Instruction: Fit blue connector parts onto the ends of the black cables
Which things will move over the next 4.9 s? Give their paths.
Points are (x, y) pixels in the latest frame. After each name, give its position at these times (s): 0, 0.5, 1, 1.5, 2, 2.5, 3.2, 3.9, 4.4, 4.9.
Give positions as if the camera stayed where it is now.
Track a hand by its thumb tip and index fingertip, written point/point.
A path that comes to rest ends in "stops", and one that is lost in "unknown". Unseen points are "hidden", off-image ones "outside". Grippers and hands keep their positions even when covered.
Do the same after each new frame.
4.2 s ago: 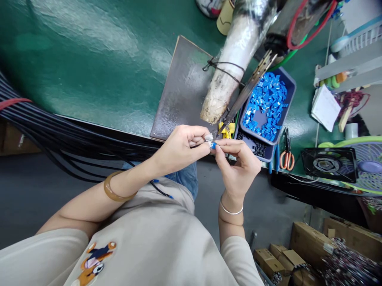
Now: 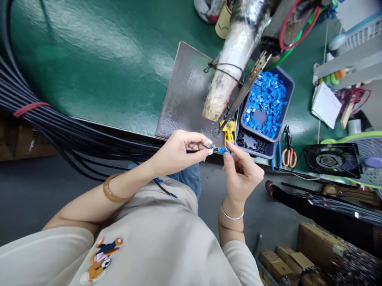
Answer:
black cable end with blue connector: (217, 150) (213, 153) (213, 154) (212, 154) (212, 155) (215, 153) (217, 153) (215, 144) (217, 135) (216, 135)
thin solder wire: hidden hidden hidden hidden hidden (240, 146) (237, 117) (231, 142) (221, 140) (221, 142)
left hand: (212, 152)/(210, 156) (212, 153)/(209, 159) (212, 155)/(205, 162) (213, 154)/(208, 161) (212, 156)/(205, 164) (212, 156)/(211, 160) (213, 157)/(210, 158) (217, 146)/(207, 147) (217, 137)/(213, 140) (217, 136)/(210, 140)
right hand: (224, 155)/(225, 142) (216, 154)/(216, 153) (217, 155)/(214, 153) (217, 155)/(213, 153) (217, 157)/(214, 156) (220, 159)/(217, 160) (227, 152)/(225, 145) (237, 153)/(241, 148) (221, 147)/(221, 148) (220, 148)/(221, 150)

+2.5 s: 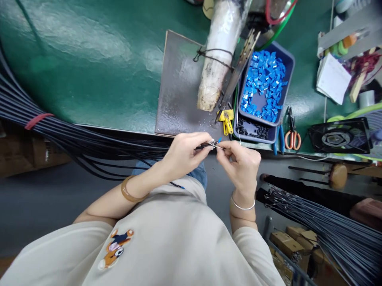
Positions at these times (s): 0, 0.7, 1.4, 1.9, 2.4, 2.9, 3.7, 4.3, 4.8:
black cable end with blue connector: (215, 144) (216, 143) (213, 134) (214, 126) stops
thin solder wire: (238, 133) (233, 105) (230, 131) (219, 130) (219, 132) (219, 133) (219, 131) hidden hidden
left hand: (212, 147)/(211, 151) (213, 147)/(210, 148) (215, 136)/(206, 139) (215, 128)/(210, 131) (214, 127)/(208, 132) (215, 127)/(209, 132) (213, 129)/(207, 132) (219, 133)/(209, 135) (218, 132)/(208, 134)
right hand: (220, 149)/(217, 150) (226, 141)/(224, 135) (236, 142)/(240, 136) (220, 137)/(220, 138) (219, 138)/(219, 140) (219, 137)/(220, 140) (219, 136)/(218, 138) stops

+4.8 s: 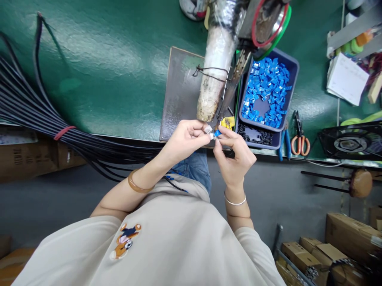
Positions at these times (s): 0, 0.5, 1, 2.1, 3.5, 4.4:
black cable end with blue connector: (214, 135) (213, 136) (217, 149) (215, 135) (214, 140) hidden
left hand: (217, 140)/(208, 142) (213, 141)/(207, 142) (214, 150)/(208, 153) (215, 137)/(211, 139) (215, 142)/(211, 146) (23, 142)/(69, 142)
right hand: (218, 142)/(217, 145) (216, 145)/(216, 148) (228, 146)/(226, 145) (220, 144)/(219, 145) (218, 151)/(219, 152) (127, 173)/(121, 148)

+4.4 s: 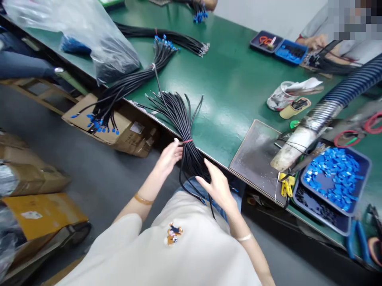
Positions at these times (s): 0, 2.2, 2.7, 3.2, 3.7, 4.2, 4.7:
bundle of black cables with red band: (187, 143) (249, 168) (190, 167) (150, 166) (181, 140) (184, 133) (183, 132)
left hand: (179, 138)/(183, 144) (206, 169)/(212, 158) (122, 148)/(149, 145) (129, 115)/(135, 118) (176, 101)/(176, 103) (169, 101)/(152, 85) (219, 145)/(216, 133)

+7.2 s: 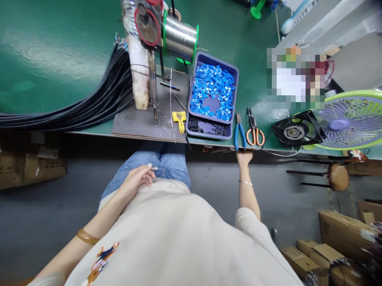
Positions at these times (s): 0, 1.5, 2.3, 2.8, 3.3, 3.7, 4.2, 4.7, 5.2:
smartphone: hidden (168, 182) (165, 180) (166, 179) (165, 177) (169, 178) (172, 177) (189, 180) (200, 185)
left hand: (155, 165)/(156, 171) (159, 156)/(179, 172) (152, 156)/(177, 169) (152, 154)/(179, 168) (154, 153)/(178, 166) (160, 154)/(184, 169) (164, 153)/(187, 168) (185, 156)/(203, 173) (198, 161)/(214, 180)
right hand: (236, 148)/(241, 146) (175, 192)/(183, 176) (160, 196)/(185, 174) (160, 197)/(184, 174) (173, 191)/(192, 173) (189, 185)/(199, 173) (200, 182)/(205, 172) (218, 183)/(219, 175) (228, 184)/(227, 178)

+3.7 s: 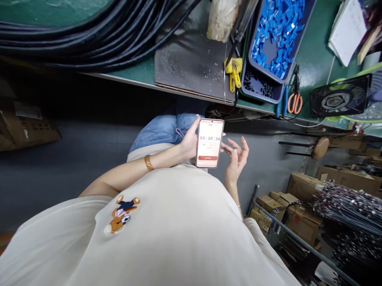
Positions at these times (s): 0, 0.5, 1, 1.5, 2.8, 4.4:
smartphone: (209, 143) (211, 142) (225, 146) (231, 150) (221, 148) hidden
left hand: (198, 116)/(227, 134) (200, 116)/(227, 133) (220, 120)/(239, 140) (230, 128)/(244, 146) (232, 152)/(234, 146) unknown
right hand: (234, 150)/(242, 138) (243, 147)/(244, 138) (254, 148)/(252, 142) (258, 150)/(255, 145) (237, 141)/(238, 134) unknown

